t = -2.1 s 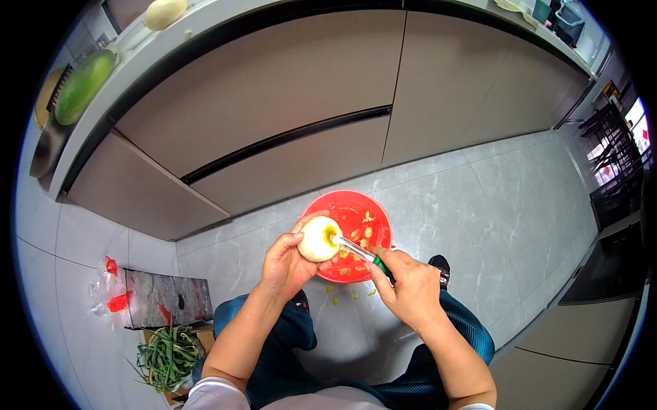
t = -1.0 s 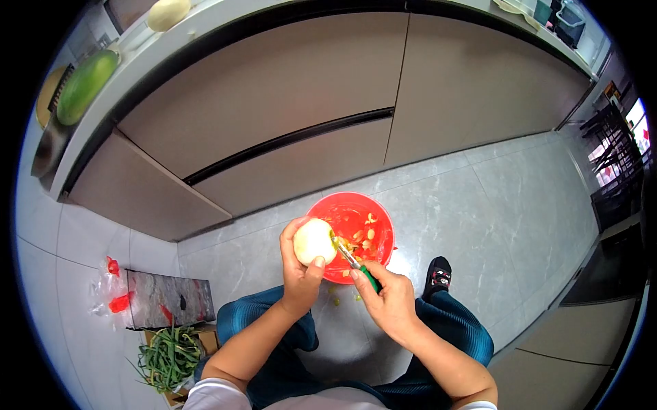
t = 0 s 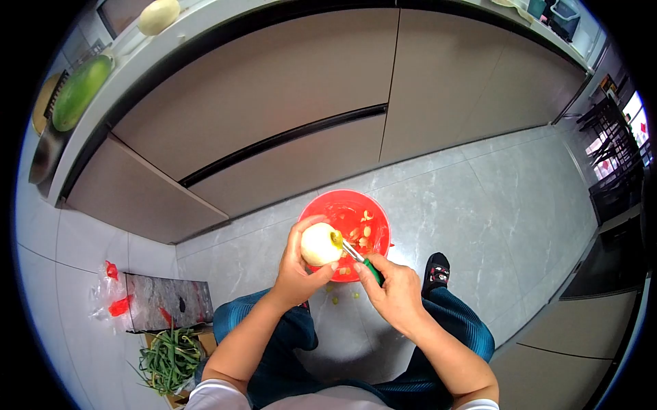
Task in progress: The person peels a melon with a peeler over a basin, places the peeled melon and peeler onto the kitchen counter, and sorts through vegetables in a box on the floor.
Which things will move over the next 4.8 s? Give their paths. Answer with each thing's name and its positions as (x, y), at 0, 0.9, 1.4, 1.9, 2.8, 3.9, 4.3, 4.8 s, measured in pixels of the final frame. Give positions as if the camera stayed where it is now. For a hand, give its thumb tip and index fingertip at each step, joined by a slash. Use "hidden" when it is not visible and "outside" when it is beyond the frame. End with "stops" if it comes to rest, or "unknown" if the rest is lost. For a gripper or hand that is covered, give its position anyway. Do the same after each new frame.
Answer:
peeled pale melon: (321, 244) (331, 247) (334, 256) (334, 254) (331, 253) (298, 245) (318, 257) (327, 270)
green-handled peeler: (362, 260) (370, 254) (365, 254) (362, 254) (364, 233) (360, 254) (375, 265) (378, 278)
left hand: (337, 265)/(321, 218) (339, 259)/(310, 212) (349, 274)/(338, 232) (352, 271)/(327, 220) (342, 270)/(318, 217) (316, 268)/(300, 219) (330, 280)/(325, 233) (327, 296)/(341, 250)
right hand: (358, 268)/(365, 264) (364, 259)/(371, 251) (360, 260)/(370, 252) (358, 262)/(370, 256) (352, 241)/(351, 240) (360, 261)/(362, 248) (378, 272)/(382, 258) (379, 286)/(382, 274)

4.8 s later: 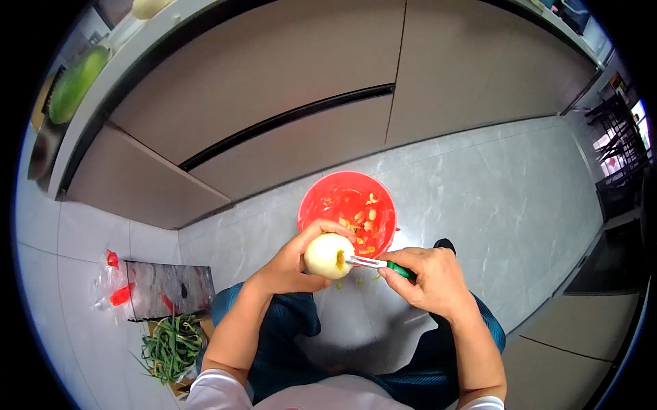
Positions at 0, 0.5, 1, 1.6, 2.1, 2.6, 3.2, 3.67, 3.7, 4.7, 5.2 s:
peeled pale melon: (330, 255) (325, 261) (327, 241) (330, 239) (327, 245) (328, 236) (324, 231) (318, 234) (319, 234) (317, 227) (326, 235)
green-handled peeler: (384, 264) (375, 270) (368, 258) (380, 252) (373, 258) (369, 256) (371, 250) (366, 250) (366, 250) (370, 229) (360, 233)
left hand: (329, 283)/(345, 234) (323, 292)/(348, 246) (337, 261)/(339, 223) (323, 249)/(318, 190) (341, 269)/(339, 220) (344, 254)/(328, 210) (342, 252)/(312, 201) (339, 255)/(325, 210) (340, 254)/(325, 211) (334, 245)/(319, 205) (341, 251)/(327, 210)
right hand: (385, 273)/(388, 260) (376, 279)/(384, 269) (368, 266)/(377, 266) (380, 261)/(385, 248) (373, 266)/(380, 256) (368, 261)/(374, 261) (370, 256)/(376, 253) (364, 259)/(370, 251) (363, 258)/(369, 252) (373, 234)/(368, 241) (345, 243)/(351, 231)

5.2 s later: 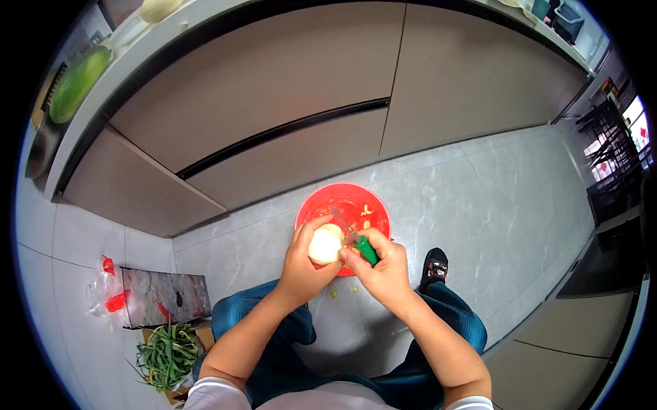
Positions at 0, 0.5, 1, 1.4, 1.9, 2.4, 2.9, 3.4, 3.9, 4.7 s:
peeled pale melon: (325, 244) (317, 241) (317, 240) (291, 207) outside outside outside stops
green-handled peeler: (359, 242) (337, 252) (368, 241) (361, 248) (349, 258) (343, 260) (350, 250) (356, 243) (365, 257) (379, 255)
left hand: (341, 259)/(327, 221) (329, 255)/(314, 219) (332, 256)/(317, 222) (316, 222)/(281, 183) outside outside outside (175, 335)/(168, 326) (146, 378)/(137, 373) (165, 363)/(159, 355)
right hand: (344, 252)/(350, 240) (337, 261)/(350, 256) (367, 247)/(382, 251) (359, 253)/(373, 252) (344, 266)/(362, 259) (341, 266)/(360, 266) (346, 258)/(364, 254) (354, 243)/(364, 240) (363, 261)/(373, 258) (373, 261)/(378, 261)

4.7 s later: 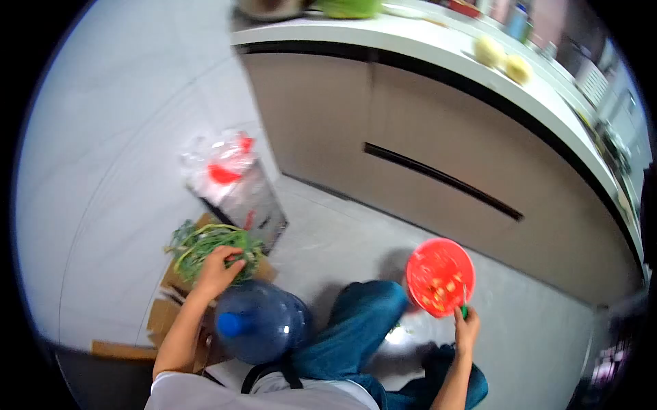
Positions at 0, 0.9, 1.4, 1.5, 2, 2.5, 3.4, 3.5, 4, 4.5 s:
green-handled peeler: (464, 307) (459, 305) (445, 266) (440, 250) (438, 242) (435, 243) (426, 234) (424, 231) (439, 221) (424, 20)
left hand: (242, 263)/(240, 252) (352, 291)/(359, 277) (440, 281)/(441, 283) (440, 266)/(442, 270) (437, 258)/(438, 261) (433, 262)/(436, 262) (432, 252)/(436, 251) (431, 250)/(435, 248) (439, 240)/(444, 237) (419, 38)/(415, 19)
right hand: (459, 309)/(459, 312) (465, 300)/(452, 302) (437, 301)/(432, 299) (410, 317)/(413, 317) (394, 325)/(399, 323) (387, 304)/(389, 300) (403, 294)/(405, 288) (424, 289)/(430, 282) (449, 312)/(453, 302) (444, 304)/(449, 297)

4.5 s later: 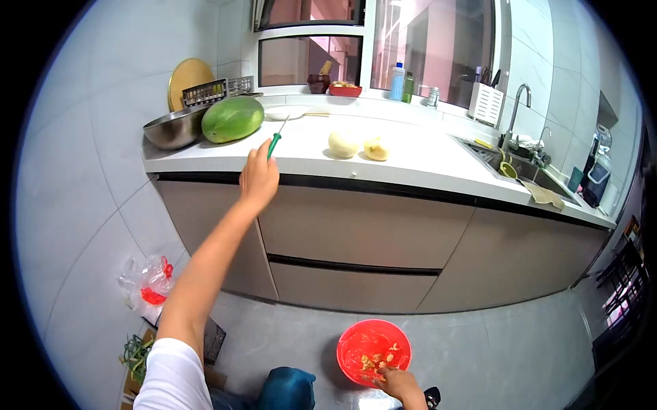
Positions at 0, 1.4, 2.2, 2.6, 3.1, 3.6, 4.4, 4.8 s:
green-handled peeler: (276, 137) (294, 144) stops
blue water jug: (204, 400) (204, 400) outside outside outside outside outside outside
left hand: (271, 158)/(268, 140) (195, 369)/(191, 353) outside/(180, 403) outside/(183, 409) outside outside outside outside
right hand: (372, 379)/(379, 370) (349, 399)/(355, 390) (363, 400)/(363, 394) (358, 397)/(356, 394) (353, 389)/(352, 386) (340, 398)/(337, 391) outside outside/(344, 403)

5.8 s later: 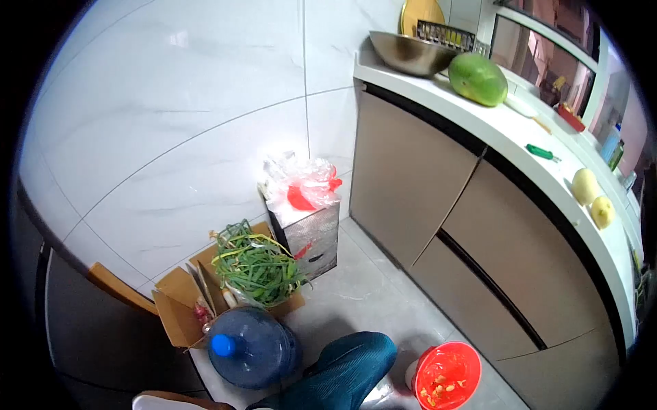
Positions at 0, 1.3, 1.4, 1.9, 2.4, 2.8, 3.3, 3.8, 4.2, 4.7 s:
blue water jug: (253, 347) (253, 347) (251, 348) (255, 352) (251, 372) (236, 379) stops
open cardboard box: (214, 293) (214, 293) (214, 293) (214, 293) (214, 293) (214, 293) (214, 293) (216, 291) (217, 299) (214, 308)
left hand: (226, 379)/(224, 384) (241, 311)/(239, 307) (245, 310)/(244, 303) (259, 328)/(259, 309) (233, 344)/(223, 332) (197, 362)/(188, 360) (205, 296)/(203, 295) (240, 326)/(243, 319) (252, 333)/(253, 338) (260, 325)/(253, 322)
right hand: (366, 407)/(369, 396) outside outside outside outside outside outside outside/(388, 409) outside/(385, 408) outside

